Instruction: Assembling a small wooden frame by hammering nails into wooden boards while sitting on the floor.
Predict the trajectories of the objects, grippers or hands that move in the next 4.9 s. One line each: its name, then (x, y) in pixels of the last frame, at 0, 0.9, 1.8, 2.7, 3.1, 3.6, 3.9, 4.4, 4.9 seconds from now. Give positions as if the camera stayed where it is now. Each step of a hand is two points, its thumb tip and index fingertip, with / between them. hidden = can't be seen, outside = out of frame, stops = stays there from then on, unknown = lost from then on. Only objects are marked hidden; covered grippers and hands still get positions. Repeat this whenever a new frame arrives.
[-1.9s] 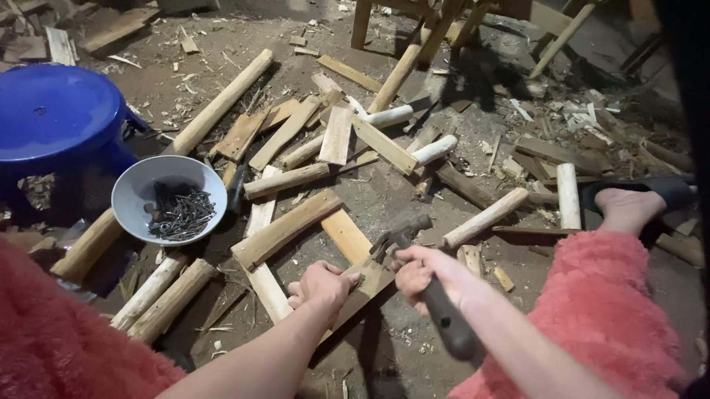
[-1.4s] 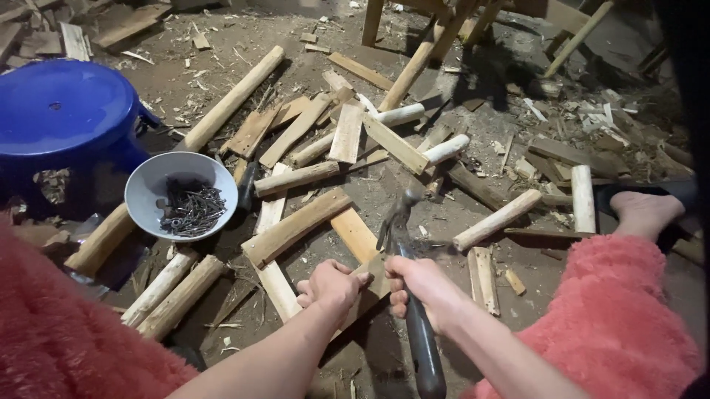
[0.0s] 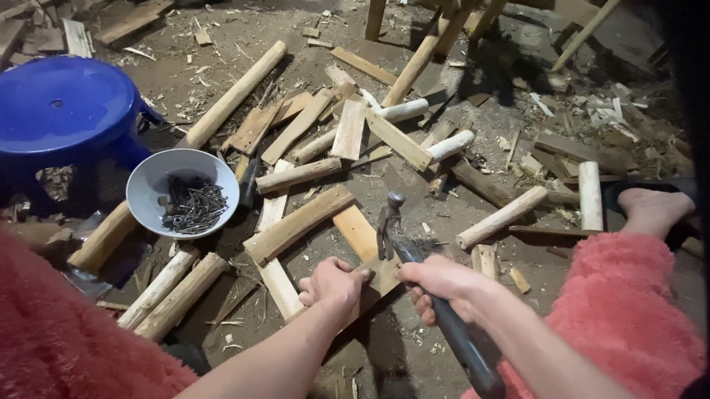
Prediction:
claw hammer with black handle: (430, 290) (431, 298) (416, 298) (421, 227) (440, 296) (445, 294) (444, 273) (451, 258) (462, 238)
left hand: (367, 278)/(351, 278) (366, 274)/(351, 277) (363, 273)/(349, 278) (370, 277)/(352, 275) (367, 273)/(352, 278) (369, 273)/(353, 277) (363, 260)/(356, 276) stops
right hand: (401, 278)/(412, 285) (402, 283)/(407, 294) (397, 280)/(396, 281) (428, 205)/(426, 206) (423, 262)/(420, 267) (418, 275)/(418, 278) (414, 250)/(418, 271) (420, 249)/(436, 275) (428, 233)/(441, 258)

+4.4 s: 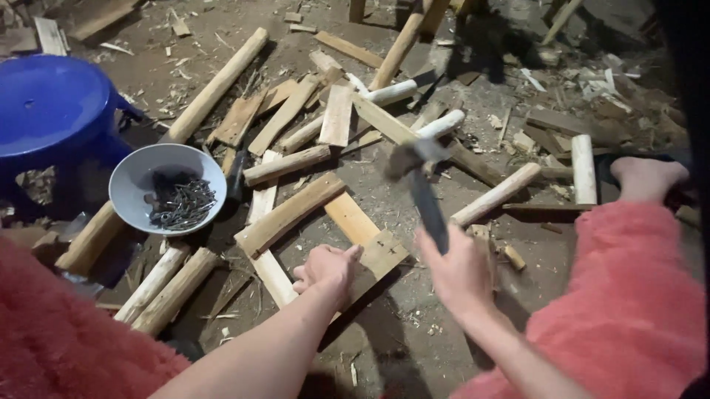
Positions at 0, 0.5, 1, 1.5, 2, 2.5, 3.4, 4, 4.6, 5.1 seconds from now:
claw hammer with black handle: (440, 244) (450, 223) (441, 225) (449, 215) (449, 235) (449, 243) (476, 257) (514, 327) stops
small four-board wooden frame: (317, 247) (317, 244) (315, 245) (317, 247) (316, 245) (317, 248) (319, 249) (350, 262) (349, 266) (354, 238)
left hand: (358, 255)/(349, 264) (354, 254)/(345, 263) (356, 253)/(345, 262) (354, 248)/(344, 263) (351, 246)/(344, 264) (353, 251)/(345, 266) (355, 251)/(343, 262) (400, 282)/(387, 269) (404, 251)/(393, 261) (397, 218)/(388, 218)
right hand: (410, 236)/(427, 262) (417, 220)/(431, 244) (419, 229)/(429, 249) (428, 220)/(433, 230) (431, 244)/(437, 246) (428, 250)/(437, 257) (463, 256)/(469, 259) (446, 233)/(438, 244) (427, 265)/(425, 251) (451, 237)/(457, 242)

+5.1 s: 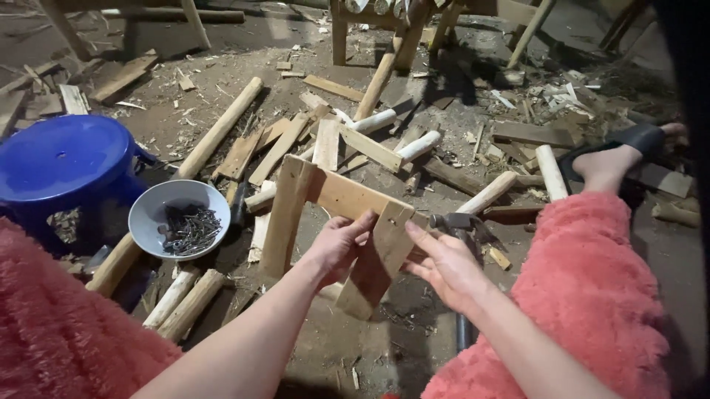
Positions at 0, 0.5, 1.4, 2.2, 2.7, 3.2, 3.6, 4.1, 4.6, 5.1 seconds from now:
small four-board wooden frame: (335, 233) (355, 233) (361, 209) (334, 250) (363, 205) (355, 225) (373, 234) (363, 229) (364, 223) (339, 190)
left hand: (371, 214)/(367, 218) (401, 233)/(389, 214) (403, 208)/(388, 214) (382, 228)/(365, 251) (281, 183)/(290, 199) (306, 221)/(287, 230) (375, 220)/(361, 213) (422, 239)/(416, 215) (422, 205)/(409, 208) (379, 172)/(368, 177)
right hand: (403, 217)/(422, 228) (452, 186)/(431, 227) (437, 226)/(429, 235) (407, 248)/(402, 246) (434, 246)/(422, 248) (444, 221)/(413, 238) (446, 230)/(425, 242) (439, 221)/(431, 230) (438, 208)/(419, 206) (443, 286)/(473, 271)

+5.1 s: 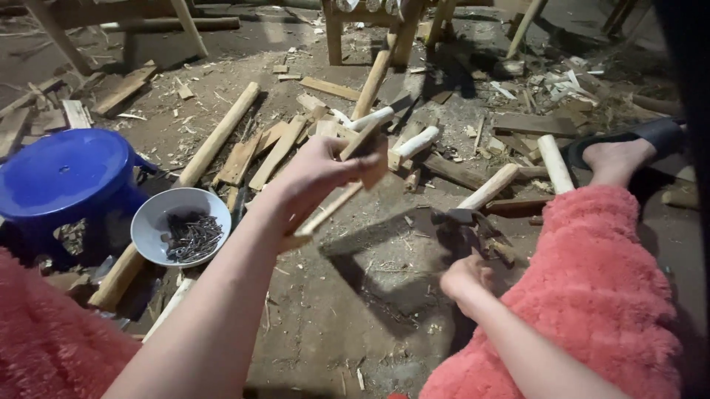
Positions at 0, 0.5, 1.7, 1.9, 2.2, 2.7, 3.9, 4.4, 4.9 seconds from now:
claw hammer with black handle: (461, 283) (457, 275) (419, 197) (417, 162) (409, 193) (399, 165) (406, 189) (429, 132) (437, 253)
small four-board wooden frame: (336, 186) (327, 187) (301, 180) (320, 197) (313, 183) (303, 170) (304, 199) (316, 212) (326, 254)
left hand: (375, 167)/(366, 172) (340, 195)/(345, 197) (313, 199)/(323, 203) (310, 224)/(327, 217) (306, 210)/(320, 202) (288, 210)/(307, 204) (304, 221)/(307, 231) (287, 247)/(314, 228) (338, 284)/(338, 267)
right hand: (450, 279)/(481, 262) (446, 263)/(450, 266) (393, 162)/(390, 168) (408, 155)/(385, 130) (397, 215)/(389, 165) (389, 199)/(391, 116) (406, 219)/(406, 134) (413, 165)/(426, 78) (431, 280)/(423, 225)

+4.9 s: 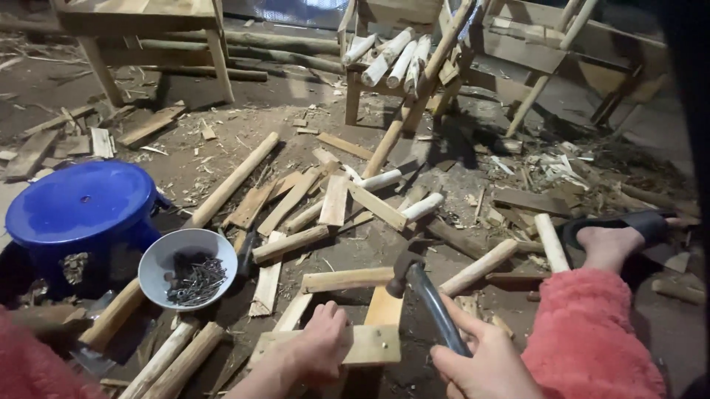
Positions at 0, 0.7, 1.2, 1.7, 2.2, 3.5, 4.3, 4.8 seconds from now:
claw hammer with black handle: (449, 332) (454, 261) (488, 239) (476, 273) (434, 292) (479, 332) (517, 295) (488, 319)
small four-board wooden frame: (333, 316) (338, 278) (333, 266) (323, 256) (338, 288) (344, 267) (348, 268) (336, 278)
left hand: (342, 349)/(343, 331) (323, 323)/(331, 310) (326, 308)/(330, 300) (323, 295)/(323, 285) (352, 280)/(350, 282) (343, 308)/(352, 291) (341, 329)/(354, 300) (339, 331)/(345, 302)
right hand: (444, 362)/(435, 301) (451, 306)/(462, 217) (476, 298)/(498, 201) (473, 310)/(477, 223) (438, 325)/(444, 242) (487, 367)/(482, 287) (508, 332)/(506, 253) (490, 349)/(482, 274)

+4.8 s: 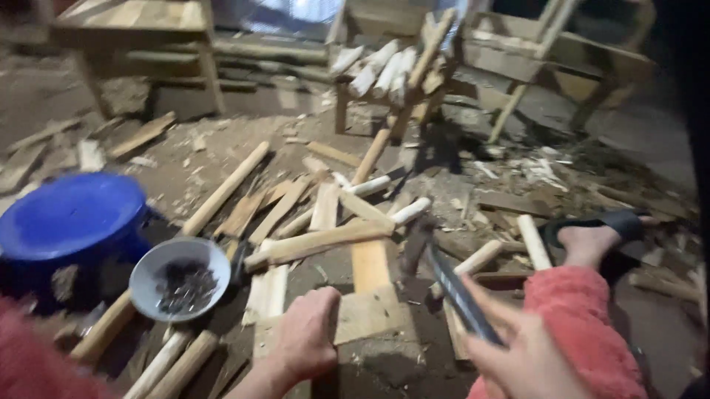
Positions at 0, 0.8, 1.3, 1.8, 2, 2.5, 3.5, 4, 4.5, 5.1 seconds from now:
claw hammer with black handle: (472, 316) (546, 222) (494, 305) (408, 356) (387, 361) (404, 373) stops
small four-board wooden frame: (330, 283) (343, 262) (328, 278) (338, 290) (336, 324) (363, 317) (413, 295) (421, 297) (423, 296) (446, 273)
left hand: (332, 336)/(338, 307) (341, 310)/(349, 288) (330, 318)/(338, 292) (349, 286)/(352, 286) (341, 320)/(347, 318) (366, 328)/(377, 326) (425, 329)/(429, 317) (438, 327)/(444, 316) (466, 309)/(459, 313) (483, 304)/(457, 276)
right hand: (477, 349)/(470, 277) (519, 263)/(543, 166) (480, 333)/(483, 278) (408, 383)/(413, 347) (391, 366)/(396, 339) (385, 304)/(389, 285) (445, 264)/(456, 241) (447, 279)/(459, 236) (474, 264)/(472, 245) (463, 254)/(487, 228)

